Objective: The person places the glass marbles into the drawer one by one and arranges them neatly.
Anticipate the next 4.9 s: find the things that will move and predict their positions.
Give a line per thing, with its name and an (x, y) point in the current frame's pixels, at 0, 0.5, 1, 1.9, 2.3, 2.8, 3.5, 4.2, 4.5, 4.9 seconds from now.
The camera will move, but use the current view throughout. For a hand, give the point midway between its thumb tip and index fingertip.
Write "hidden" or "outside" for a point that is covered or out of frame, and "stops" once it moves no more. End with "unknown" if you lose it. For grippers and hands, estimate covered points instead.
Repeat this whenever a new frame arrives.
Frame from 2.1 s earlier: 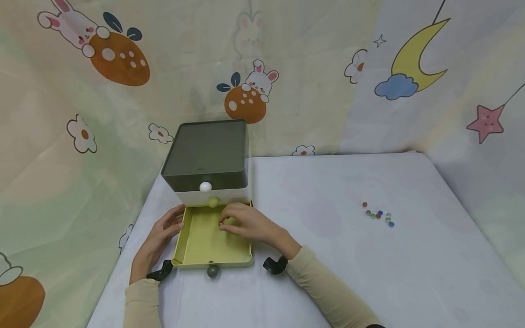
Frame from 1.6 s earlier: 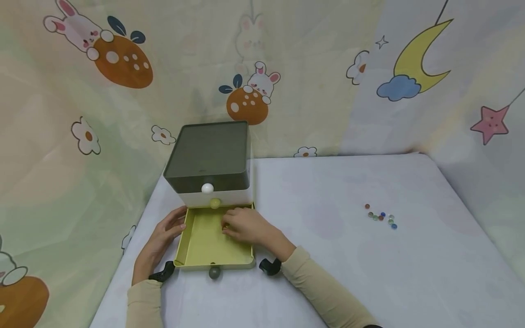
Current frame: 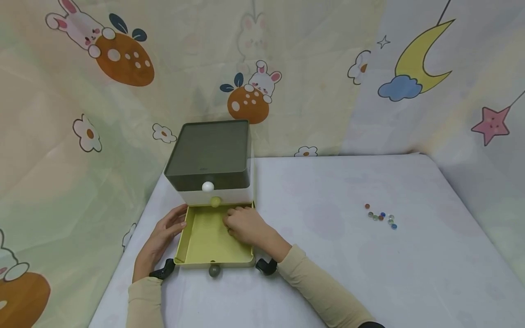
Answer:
right hand: (231, 230) (233, 232) (247, 228) (298, 220) (332, 214) (363, 212) (380, 211) (378, 217) stops

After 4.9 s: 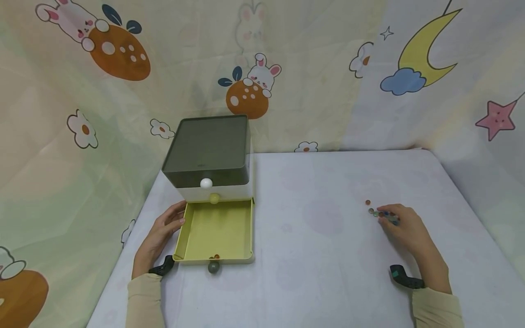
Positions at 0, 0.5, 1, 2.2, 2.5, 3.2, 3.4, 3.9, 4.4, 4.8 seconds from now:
dark red glass marble: (381, 214) (378, 212) (377, 211) (354, 210) (338, 211) (295, 209) (286, 208) (264, 209) (244, 212) (231, 215)
right hand: (382, 217) (382, 217) (382, 216) (357, 211) (341, 214) (297, 212) (288, 211) (266, 213) (246, 216) (232, 219)

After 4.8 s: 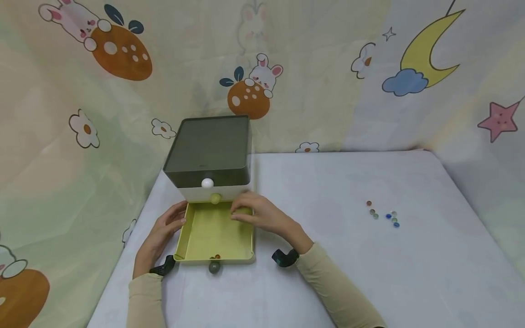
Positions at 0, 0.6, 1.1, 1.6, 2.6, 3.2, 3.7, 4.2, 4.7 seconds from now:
dark red glass marble: (232, 215) (223, 219) (227, 225) hidden hidden (225, 257) stops
right hand: (233, 219) (223, 223) (228, 229) (228, 231) (227, 230) (230, 231) (244, 232) (262, 230) (281, 227)

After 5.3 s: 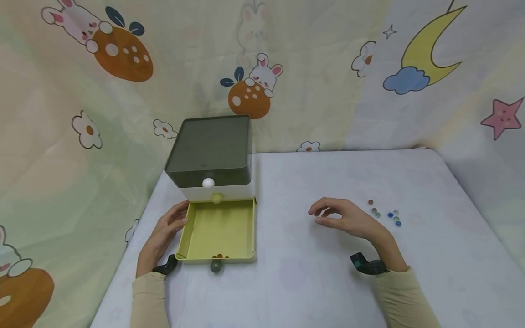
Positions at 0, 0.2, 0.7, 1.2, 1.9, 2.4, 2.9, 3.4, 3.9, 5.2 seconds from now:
clear glass marble: (396, 212) (396, 212) (396, 212) (396, 212) (396, 212) (396, 212) (396, 212) (395, 212) (397, 208) (370, 198)
right hand: (315, 220) (327, 218) (350, 207) (378, 201) (395, 203) (399, 210) (400, 213) (402, 214) (402, 210) (373, 199)

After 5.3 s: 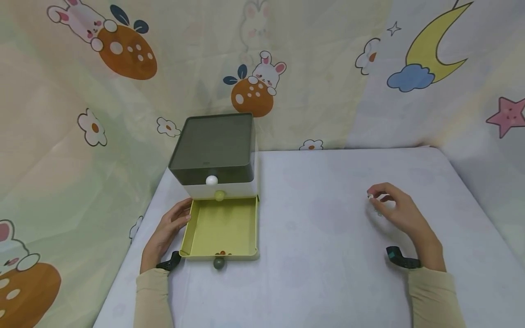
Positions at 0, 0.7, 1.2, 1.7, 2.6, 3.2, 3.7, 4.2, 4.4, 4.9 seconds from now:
clear glass marble: (370, 196) (334, 195) (307, 196) (277, 202) (239, 207) (227, 217) (228, 219) hidden hidden hidden
right hand: (372, 197) (335, 196) (308, 198) (279, 205) (241, 211) (228, 220) (229, 224) (232, 227) stops

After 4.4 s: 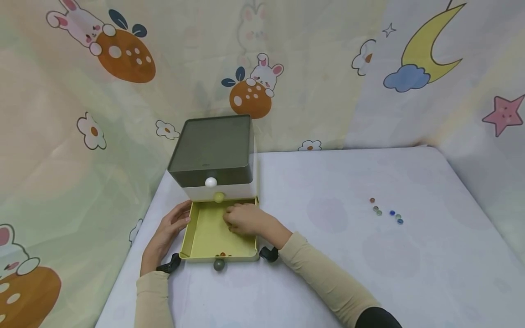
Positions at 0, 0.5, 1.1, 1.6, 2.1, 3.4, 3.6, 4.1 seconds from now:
right hand: (232, 229) (232, 231) (234, 228) (240, 224) (261, 216) (337, 200) (344, 200) (367, 202)

